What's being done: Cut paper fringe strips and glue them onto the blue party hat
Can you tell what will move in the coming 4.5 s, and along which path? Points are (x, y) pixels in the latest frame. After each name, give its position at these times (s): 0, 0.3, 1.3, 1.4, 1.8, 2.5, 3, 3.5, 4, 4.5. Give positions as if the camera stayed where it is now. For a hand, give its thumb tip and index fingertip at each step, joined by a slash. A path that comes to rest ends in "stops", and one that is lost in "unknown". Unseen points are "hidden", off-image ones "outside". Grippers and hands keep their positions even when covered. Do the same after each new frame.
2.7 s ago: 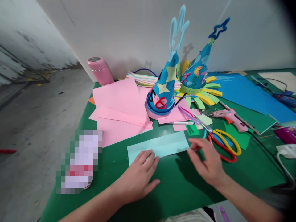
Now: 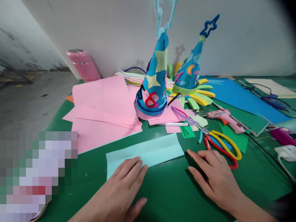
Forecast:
light blue paper strip: (146, 155) (148, 155) (149, 157) (149, 157) (149, 157) (146, 156) (147, 155) (143, 158) (141, 163) (141, 162)
left hand: (139, 196)/(151, 170) (142, 200)/(150, 171) (116, 216)/(124, 183) (111, 218)/(119, 185) (96, 221)/(102, 189) (155, 205)/(156, 169) (122, 203)/(124, 173) (161, 212)/(156, 173) (157, 202)/(150, 171) (157, 195)/(149, 170)
right hand: (192, 170)/(188, 152) (174, 184)/(163, 166) (170, 186)/(160, 169) (170, 187)/(160, 170) (170, 188)/(160, 170) (163, 190)/(155, 167) (186, 175)/(180, 156) (153, 156)/(147, 137) (157, 161)/(151, 159) (159, 159)/(151, 155)

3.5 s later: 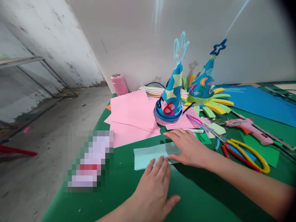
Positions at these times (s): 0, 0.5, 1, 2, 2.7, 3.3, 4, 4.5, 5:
left hand: (179, 199)/(173, 168) (175, 193)/(169, 168) (175, 186)/(167, 167) (176, 189)/(167, 166) (175, 186)/(169, 167) (174, 189)/(168, 166) (174, 189)/(168, 167) (169, 189)/(163, 167) (158, 186)/(160, 174)
right hand: (171, 154)/(166, 137) (175, 158)/(169, 156) (176, 156)/(169, 153) (176, 151)/(169, 147) (178, 147)/(176, 148) (168, 151)/(164, 149) (176, 163)/(166, 156) (175, 162)/(165, 156) (174, 161)/(166, 157)

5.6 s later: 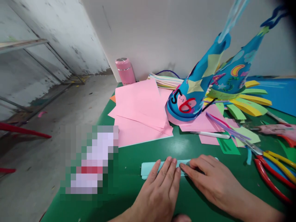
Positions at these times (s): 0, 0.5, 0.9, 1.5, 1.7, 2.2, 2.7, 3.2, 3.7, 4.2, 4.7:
left hand: (188, 221)/(181, 171) (188, 221)/(180, 170) (188, 219)/(180, 171) (185, 213)/(180, 171) (185, 212)/(179, 172) (188, 212)/(179, 171) (181, 195)/(179, 171) (173, 187)/(179, 173) (173, 182)/(172, 166) (160, 178)/(166, 167) (164, 183)/(167, 170)
right hand: (192, 177)/(181, 168) (191, 177)/(180, 168) (191, 177)/(180, 168) (192, 175)/(181, 167) (193, 177)/(182, 168) (193, 177)/(183, 169) (192, 180)/(184, 169) (184, 203)/(178, 171) (187, 203)/(178, 172) (191, 205)/(178, 175) (189, 200)/(174, 174)

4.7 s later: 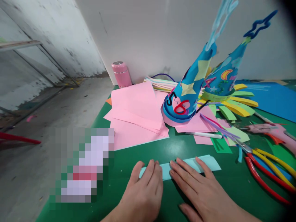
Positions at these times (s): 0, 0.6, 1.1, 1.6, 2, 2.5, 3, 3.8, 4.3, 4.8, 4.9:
left hand: (161, 184)/(163, 171) (158, 181)/(163, 170) (165, 184)/(167, 167) (184, 190)/(174, 165) (180, 191)/(171, 167) (156, 195)/(148, 169) (153, 200)/(143, 168) (168, 218)/(156, 174) (180, 216)/(173, 174) stops
right hand: (185, 200)/(170, 175) (183, 197)/(171, 174) (185, 201)/(170, 174) (188, 205)/(172, 176) (188, 206)/(172, 177) (187, 204)/(172, 178) (186, 204)/(171, 178) (186, 204)/(172, 178) (183, 210)/(171, 172) (198, 213)/(186, 166) (202, 209)/(190, 164)

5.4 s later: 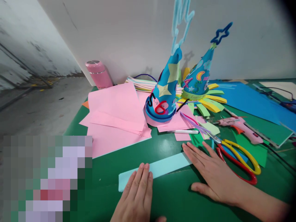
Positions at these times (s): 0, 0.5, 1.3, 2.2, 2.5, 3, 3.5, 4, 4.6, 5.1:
light blue paper strip: (158, 169) (158, 170) (157, 173) (158, 171) (160, 169) (158, 170) (160, 162) (158, 161) (167, 173) (157, 169)
left hand: (162, 217)/(153, 176) (160, 214)/(154, 177) outside/(140, 175) (160, 221)/(154, 173) outside/(157, 175) (154, 209)/(152, 173) (154, 174)/(153, 162) (162, 151)/(164, 154) (108, 108)/(112, 110) (162, 144)/(169, 147)
right hand: (193, 185)/(184, 152) outside/(158, 175) (169, 219)/(160, 175) (167, 212)/(160, 167) (192, 188)/(187, 157) (173, 173)/(165, 160) (168, 168)/(175, 168) (160, 164)/(166, 180) (170, 183)/(177, 202) (160, 155)/(160, 170)

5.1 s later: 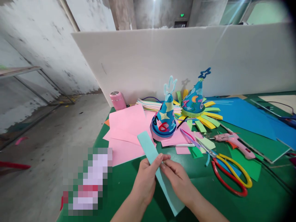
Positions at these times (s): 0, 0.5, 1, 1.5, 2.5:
light blue paper strip: (160, 172) (147, 160) (146, 157) (145, 171) (165, 158)
left hand: (163, 155)/(168, 158) (147, 142)/(151, 144) (144, 142)/(150, 144) (161, 177)/(164, 176) (148, 169)/(150, 155)
right hand: (162, 163)/(162, 174) (164, 174)/(171, 188) (168, 169)/(164, 165) (171, 177)/(168, 179) (178, 176)/(178, 186)

